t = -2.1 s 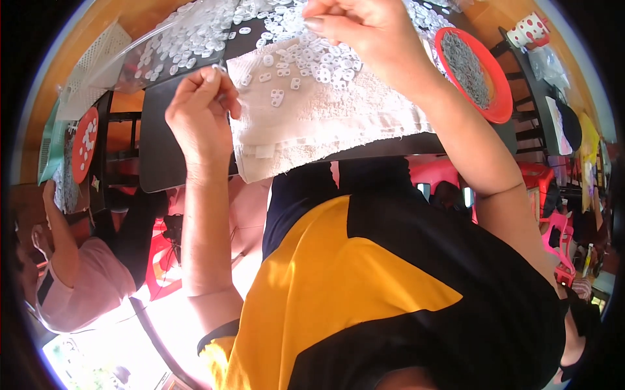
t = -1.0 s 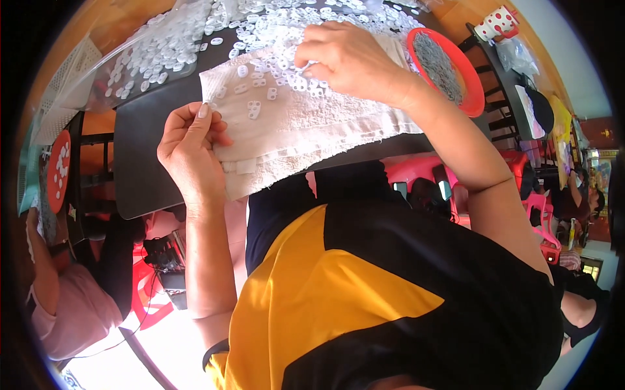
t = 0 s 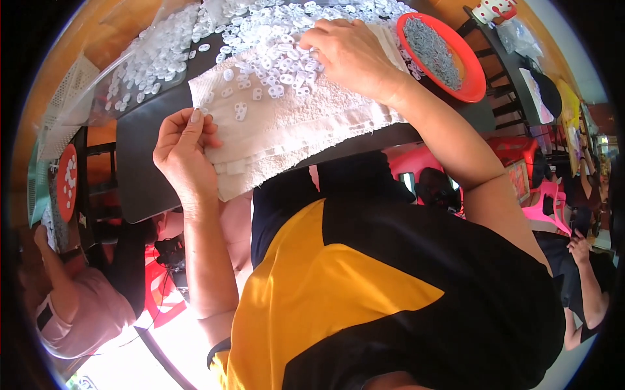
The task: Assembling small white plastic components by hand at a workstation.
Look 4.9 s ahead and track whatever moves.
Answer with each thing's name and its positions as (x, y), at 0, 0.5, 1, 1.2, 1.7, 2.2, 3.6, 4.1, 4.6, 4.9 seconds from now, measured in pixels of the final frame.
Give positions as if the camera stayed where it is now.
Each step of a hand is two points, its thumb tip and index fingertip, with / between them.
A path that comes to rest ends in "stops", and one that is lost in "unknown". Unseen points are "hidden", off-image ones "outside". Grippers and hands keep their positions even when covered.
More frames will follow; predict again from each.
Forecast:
white plastic cap with holes: hidden hidden hidden hidden (298, 81) (296, 90) (282, 46) (286, 39) (286, 47) (287, 45)
small white plastic base: (204, 111) (215, 83) (227, 56) (232, 46) (268, 42) (268, 46) (294, 67) (291, 54) (299, 67) (299, 66)
left hand: (195, 113)/(200, 112) (219, 80)/(217, 75) (215, 66)/(213, 63) (231, 46)/(230, 47) (256, 40)/(262, 45) (254, 42)/(263, 48) (291, 56)/(283, 38) (286, 51)/(276, 32) (293, 58)/(285, 35) (293, 57)/(286, 36)
right hand: (321, 53)/(308, 48) (352, 46)/(335, 35) (328, 31)/(315, 27) (325, 34)/(307, 32) (321, 61)/(311, 56) (308, 88)/(308, 82) (290, 40)/(293, 52) (294, 37)/(295, 50) stops

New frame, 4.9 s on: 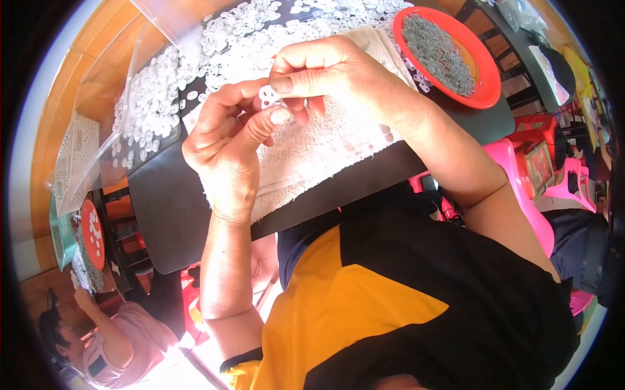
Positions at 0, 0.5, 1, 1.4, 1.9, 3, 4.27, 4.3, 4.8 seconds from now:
white plastic cap with holes: (269, 96) (272, 106) (264, 113) (186, 105) hidden hidden hidden hidden hidden
small white plastic base: hidden hidden hidden hidden hidden hidden (283, 99) (282, 97) (255, 87)
left hand: (279, 106)/(265, 83) (293, 119)/(270, 98) (285, 117)/(263, 104) (195, 103)/(169, 98) (237, 113)/(235, 104) (283, 128)/(283, 125) (272, 99)/(275, 96) (271, 98)/(275, 96) (242, 89)/(249, 87)
right hand: (273, 84)/(283, 101) (272, 96)/(285, 111) (272, 104)/(280, 122) (293, 40)/(287, 71) (307, 10)/(315, 34) (386, 89)/(386, 87) (338, 89)/(338, 88) (332, 86)/(334, 85) (259, 71)/(262, 72)

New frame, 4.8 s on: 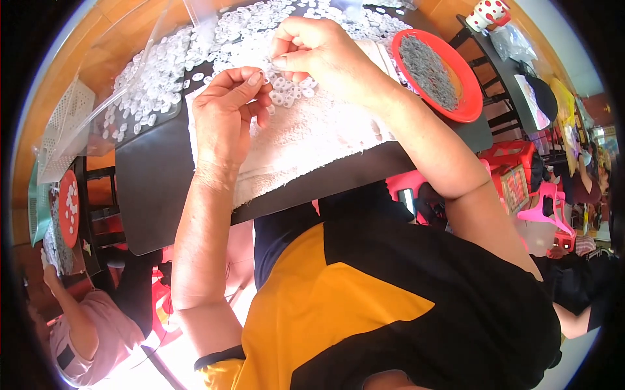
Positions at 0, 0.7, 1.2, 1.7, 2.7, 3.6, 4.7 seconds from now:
tiny metal spring clip: (270, 62) (269, 68) (268, 72) stops
right hand: (274, 60)/(276, 62) (277, 65)/(268, 63) (278, 68)/(268, 68) (270, 76)/(263, 72) (272, 72)/(276, 72) (274, 72)/(275, 70) (274, 69)/(273, 65)

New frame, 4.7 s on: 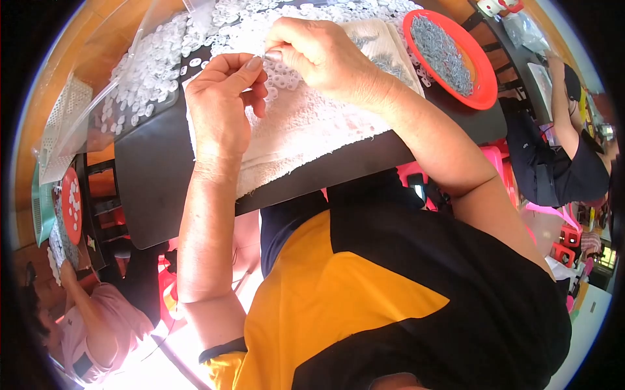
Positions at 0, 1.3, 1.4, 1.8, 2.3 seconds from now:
small white plastic base: (262, 58) (256, 53) (256, 53) (259, 55) (228, 54)
left hand: (253, 57)/(259, 65) (248, 52)/(255, 60) (248, 52)/(256, 60) (252, 55)/(260, 63) (219, 54)/(225, 57)
right hand: (275, 49)/(274, 46) (270, 45)/(272, 42) (270, 44)/(272, 40) (269, 48)/(269, 45) (283, 72)/(286, 66)

